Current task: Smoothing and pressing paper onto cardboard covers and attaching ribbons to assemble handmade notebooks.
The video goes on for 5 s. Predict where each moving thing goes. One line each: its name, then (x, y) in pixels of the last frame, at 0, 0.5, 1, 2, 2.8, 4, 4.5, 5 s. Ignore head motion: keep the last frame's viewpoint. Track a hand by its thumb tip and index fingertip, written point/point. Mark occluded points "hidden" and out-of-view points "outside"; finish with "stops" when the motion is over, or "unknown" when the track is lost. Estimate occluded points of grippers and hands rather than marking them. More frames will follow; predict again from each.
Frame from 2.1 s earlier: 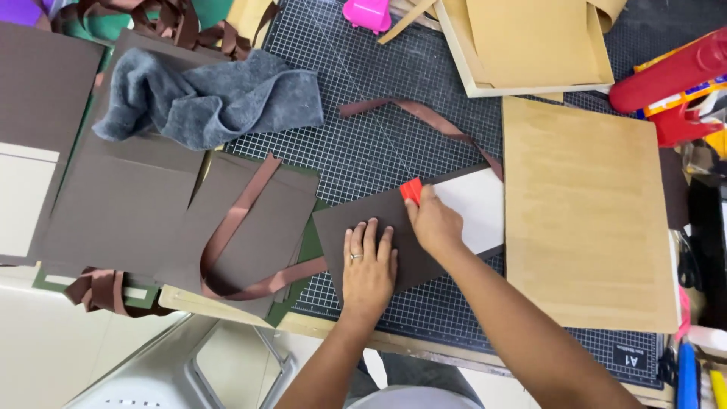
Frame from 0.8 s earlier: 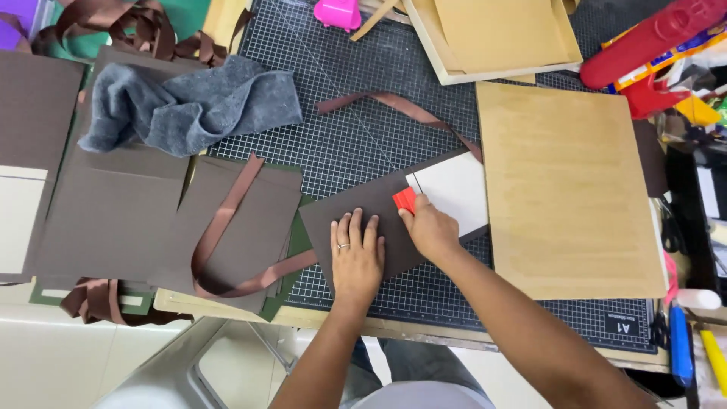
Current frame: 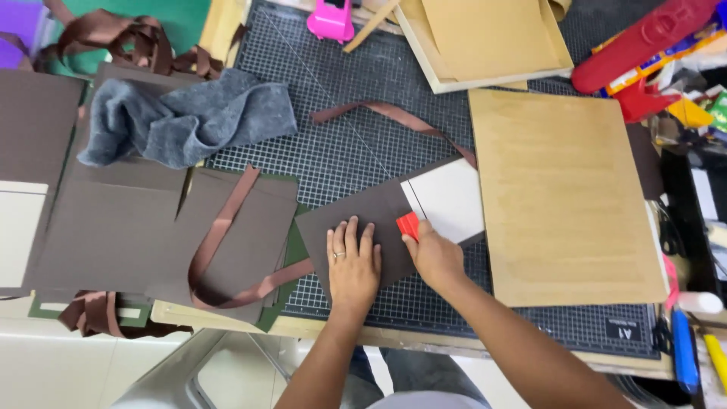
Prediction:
red plastic scraper: (409, 225) (409, 234) (385, 183) (481, 313) (471, 305) (428, 291) stops
brown notebook cover with ribbons: (392, 232) (390, 229) (392, 231) (392, 227) (392, 231) (397, 234) (417, 216) (545, 274)
left hand: (378, 246)/(371, 225) (385, 247)/(379, 222) (385, 247)/(378, 221) (397, 208)/(399, 174) (395, 215)/(397, 191) (370, 240)/(345, 227) (458, 202)/(478, 142) (535, 246)/(544, 216)
right hand: (406, 238)/(420, 239) (407, 245)/(421, 248) (384, 194)/(396, 194) (473, 313)/(486, 312) (469, 312)/(478, 293) (424, 295)/(428, 260) (455, 276)/(442, 267) outside/(673, 304)

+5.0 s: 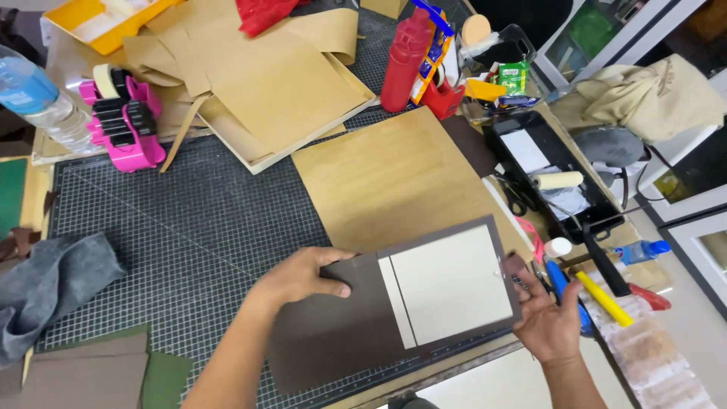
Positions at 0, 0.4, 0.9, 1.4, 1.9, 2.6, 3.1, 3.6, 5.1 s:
brown notebook cover with ribbons: (389, 304) (402, 274) (388, 275) (385, 272) (386, 274) (388, 274) (384, 275) (385, 275) (376, 282)
left hand: (347, 294)/(358, 256) (367, 255)/(368, 228) (396, 235)/(370, 218) (371, 233)/(367, 223) (366, 241)/(372, 237) (381, 252)/(377, 245) (377, 263)/(376, 256) (387, 280)/(382, 263) (386, 295)/(375, 261)
right hand: (568, 281)/(518, 273) (502, 274)/(500, 248) (515, 270)/(526, 256) (438, 298)/(431, 284) (427, 299)/(418, 277) (430, 297)/(400, 282) (428, 296)/(399, 290) (424, 296)/(400, 293) (637, 207)/(634, 221)

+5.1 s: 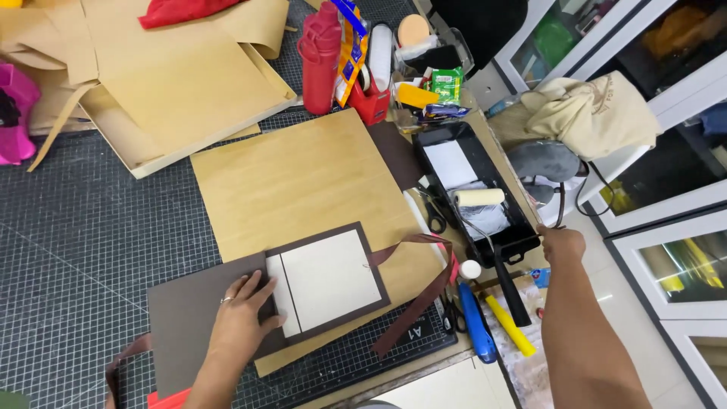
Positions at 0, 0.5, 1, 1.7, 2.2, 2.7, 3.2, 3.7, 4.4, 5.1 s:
thin glue brush: (527, 239) (573, 207) (486, 168) (461, 180) (329, 256) (321, 252) (317, 250) (317, 257) (323, 267) (322, 265)
left hand: (280, 318)/(273, 280) (280, 322)/(272, 284) (282, 322)/(273, 285) (281, 323)/(272, 284) (278, 327)/(269, 288) (276, 329)/(267, 288) (275, 328)/(267, 289) (276, 328)/(269, 289) (275, 328)/(264, 292) (277, 328)/(262, 289)
right hand: (551, 231)/(548, 245) (568, 199)/(559, 204) (490, 165)/(488, 168) (480, 176)/(471, 182) (328, 247)/(319, 253) (319, 243)/(313, 250) (317, 242)/(309, 246) (316, 248)/(306, 251) (320, 256)/(311, 260) (319, 255)/(311, 260)

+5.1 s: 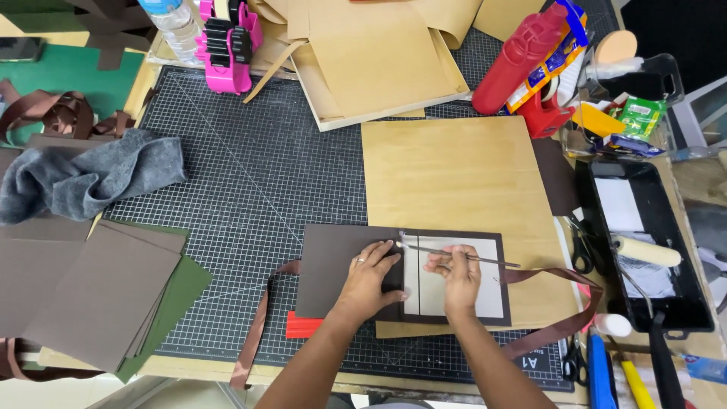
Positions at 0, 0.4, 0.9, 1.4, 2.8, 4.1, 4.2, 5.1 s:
thin glue brush: (459, 256) (463, 255) (461, 255) (457, 275) (465, 294) (454, 326) (451, 334) (463, 313)
left hand: (404, 297)/(398, 257) (403, 298)/(399, 257) (404, 297)/(399, 257) (404, 296)/(398, 255) (397, 312)/(398, 255) stops
right hand: (461, 246)/(451, 247) (464, 247)/(454, 247) (468, 250)/(459, 249) (463, 266)/(453, 268) (462, 292)/(450, 292) (462, 322)/(451, 322) (459, 325)/(447, 328) (456, 307)/(445, 311)

